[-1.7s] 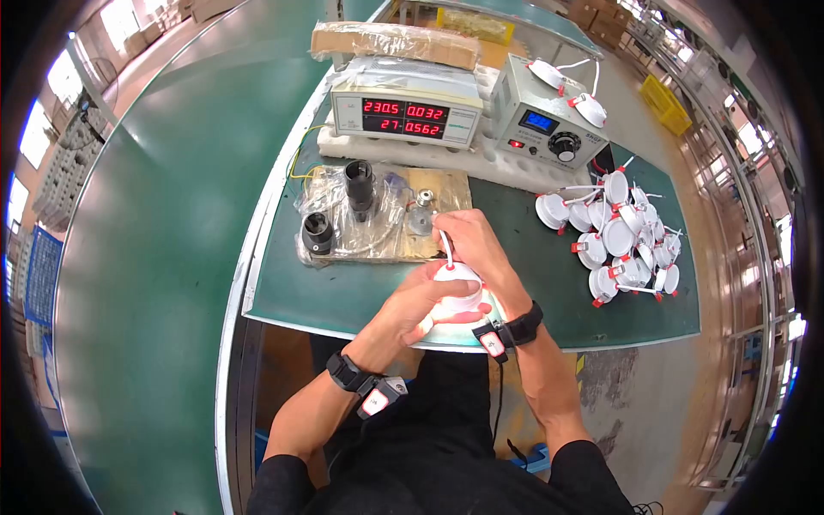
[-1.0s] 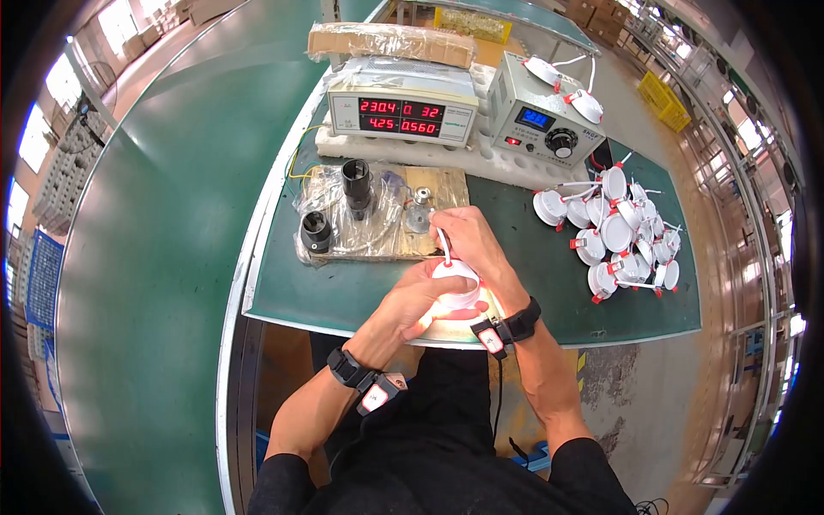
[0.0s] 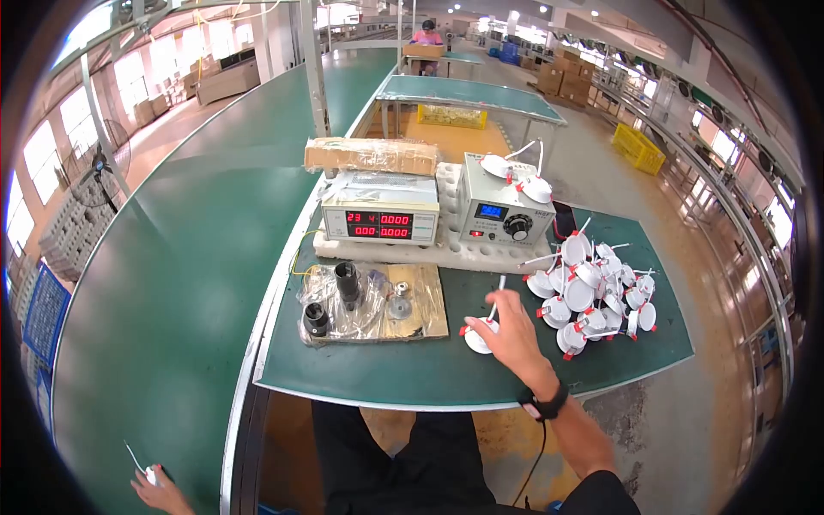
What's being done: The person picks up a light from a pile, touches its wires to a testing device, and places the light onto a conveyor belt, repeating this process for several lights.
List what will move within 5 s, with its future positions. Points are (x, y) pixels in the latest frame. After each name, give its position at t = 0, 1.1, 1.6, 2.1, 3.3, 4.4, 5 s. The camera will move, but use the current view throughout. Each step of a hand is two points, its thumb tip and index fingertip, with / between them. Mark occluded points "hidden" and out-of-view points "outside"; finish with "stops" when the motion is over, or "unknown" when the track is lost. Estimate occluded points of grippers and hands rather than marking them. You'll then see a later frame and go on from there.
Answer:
white round downlight with red clips: (480, 335) (428, 453) (435, 439) (439, 434) (429, 360) stops
left hand: (155, 463)/(134, 465) (379, 359)/(394, 360) (391, 365)/(403, 377) (404, 367)/(414, 354) (430, 354)/(438, 343) (431, 348)/(437, 341) (433, 354)/(438, 344)
right hand: (473, 324)/(485, 304) (424, 396)/(405, 398) (416, 391)/(411, 409) (422, 371)/(414, 396) (404, 300)/(407, 321) stops

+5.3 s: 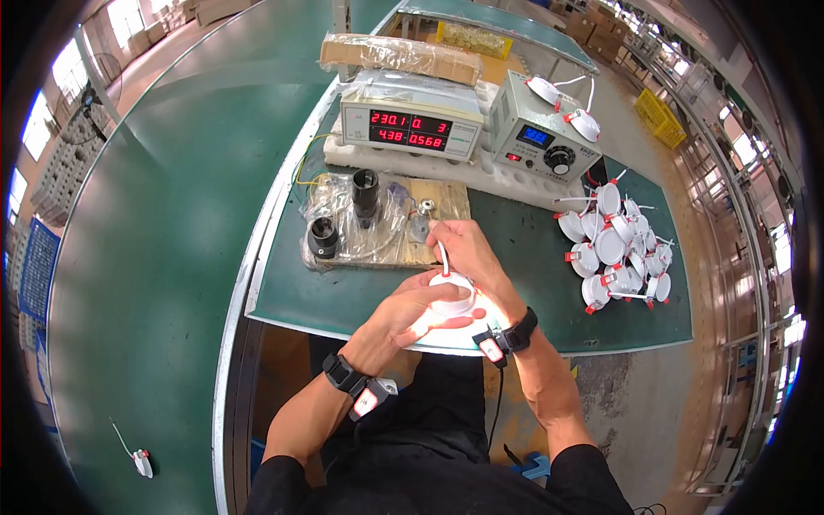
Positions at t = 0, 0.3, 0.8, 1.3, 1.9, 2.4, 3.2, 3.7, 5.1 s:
left hand: (466, 292)/(469, 280) (463, 294)/(468, 281) (465, 293)/(471, 283) (464, 289)/(472, 284) (461, 284)/(470, 281) (463, 290)/(467, 281) (463, 292)/(468, 282) (460, 292)/(467, 281) (144, 410)/(128, 413)
right hand: (434, 224)/(433, 248) (434, 225)/(432, 248) (433, 224)/(432, 248) (433, 226)/(432, 248) (433, 224)/(432, 247) (435, 225)/(433, 249) (435, 226)/(433, 248) (434, 226)/(433, 247) (624, 285)/(621, 279)

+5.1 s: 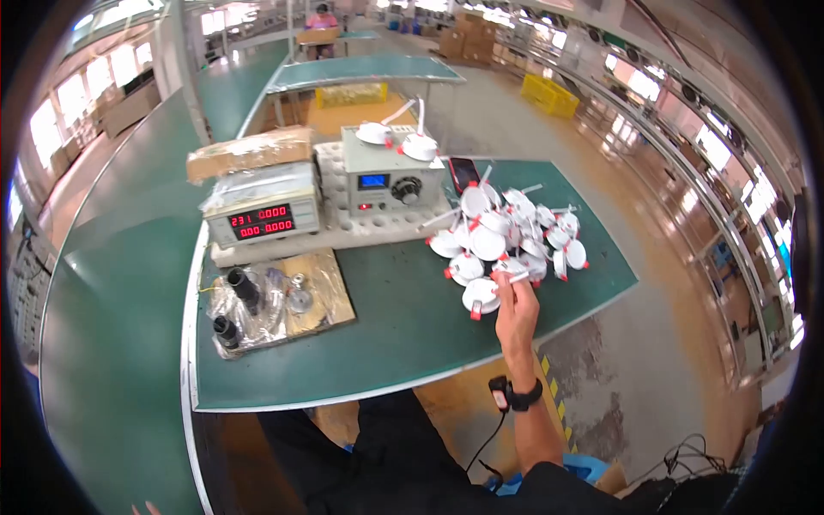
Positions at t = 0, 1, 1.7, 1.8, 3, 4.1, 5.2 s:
white round downlight with red clips: (482, 296) (387, 419) (403, 389) (381, 373) (352, 350) (341, 348) (166, 474)
left hand: (144, 503)/(133, 507) (273, 374)/(295, 383) (344, 383)/(355, 353) (353, 379)/(360, 351) (337, 342)/(344, 330) (342, 342)/(345, 330) (150, 462)/(149, 456)
right hand: (502, 278)/(500, 273) (319, 415)/(317, 419) (312, 330)/(310, 345) (308, 314)/(308, 330) (304, 297)/(311, 315) (305, 296)/(311, 316) (466, 269)/(478, 251)

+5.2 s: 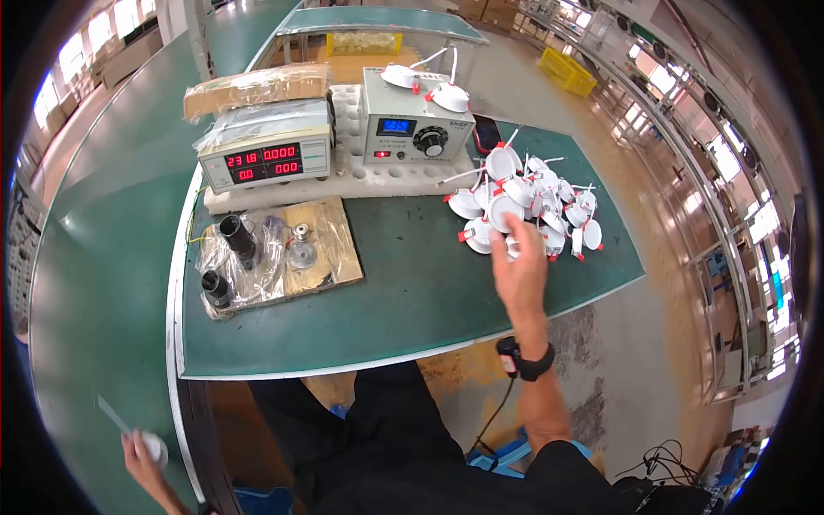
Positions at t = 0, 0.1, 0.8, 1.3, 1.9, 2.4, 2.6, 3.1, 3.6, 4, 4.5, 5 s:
white round downlight with red clips: (152, 449) (155, 495) hidden hidden hidden hidden hidden hidden hidden hidden hidden hidden
white round downlight with red clips: (518, 245) (521, 245) (344, 388) (359, 397) (344, 431) (339, 449) (335, 457) (339, 444) (326, 402) (330, 330) (326, 316) (325, 315)
left hand: (135, 436)/(134, 428) (138, 480)/(135, 488) (334, 378)/(342, 354) (353, 387)/(373, 386) (355, 459)/(373, 449) (294, 434)/(296, 415) (289, 430)/(302, 419) (256, 395)/(284, 385) (302, 357)/(308, 321) (339, 330)/(336, 306) (332, 309)/(335, 294) (333, 310)/(340, 292)
right hand: (495, 236)/(509, 217) (509, 248)/(536, 225) (343, 414)/(330, 361) (316, 337)/(308, 354) (384, 427)/(364, 426) (336, 439)/(327, 432) (328, 441)/(324, 432) (313, 420)/(314, 422) (321, 328)/(320, 354) (315, 264)/(319, 283) (305, 253)/(316, 272) (309, 254)/(316, 271)

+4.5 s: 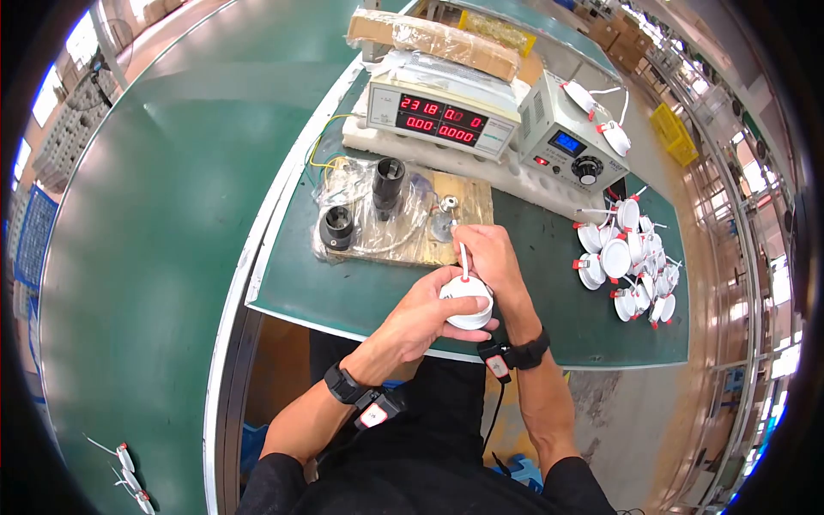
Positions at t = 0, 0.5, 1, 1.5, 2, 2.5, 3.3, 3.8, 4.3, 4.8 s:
white round downlight with red clips: (465, 303) (466, 301) (466, 302) (467, 303) (466, 303) (466, 304) (462, 306) (171, 378) (141, 422) (141, 422)
white round downlight with red clips: (615, 257) (615, 257) (615, 257) (615, 257) (615, 257) (615, 257) (615, 257) (620, 256) (600, 262) (515, 317)
left hand: (486, 301)/(481, 284) (486, 301)/(488, 283) (488, 298)/(489, 286) (484, 304)/(487, 288) (481, 305)/(486, 291) (483, 303)/(485, 292) (476, 283)/(483, 287) (159, 363)/(153, 354) (168, 355)/(145, 330) (488, 315)/(501, 292)
right hand: (457, 229)/(459, 252) (461, 232)/(459, 251) (459, 233)/(461, 252) (459, 233)/(458, 252) (459, 234)/(458, 252) (458, 233)/(460, 253) (453, 236)/(452, 251) (591, 277)/(614, 258) (592, 275)/(615, 253) (540, 355)/(519, 312)

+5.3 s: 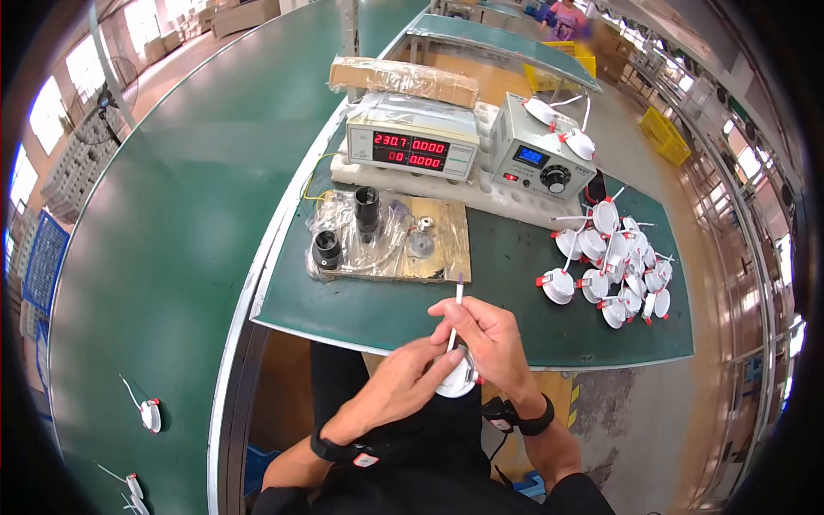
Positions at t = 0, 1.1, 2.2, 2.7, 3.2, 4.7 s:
white round downlight with red clips: (455, 373) (464, 371) (458, 309) (443, 299) (441, 295) (445, 300)
left hand: (456, 358)/(447, 363) (422, 312)/(434, 311) (476, 315)/(479, 290) (461, 305)/(465, 287) (461, 297)/(464, 284) (459, 301)/(463, 291)
right hand: (450, 310)/(435, 314) (445, 336)/(437, 342) (449, 239)/(449, 264) (427, 244)/(433, 267) stops

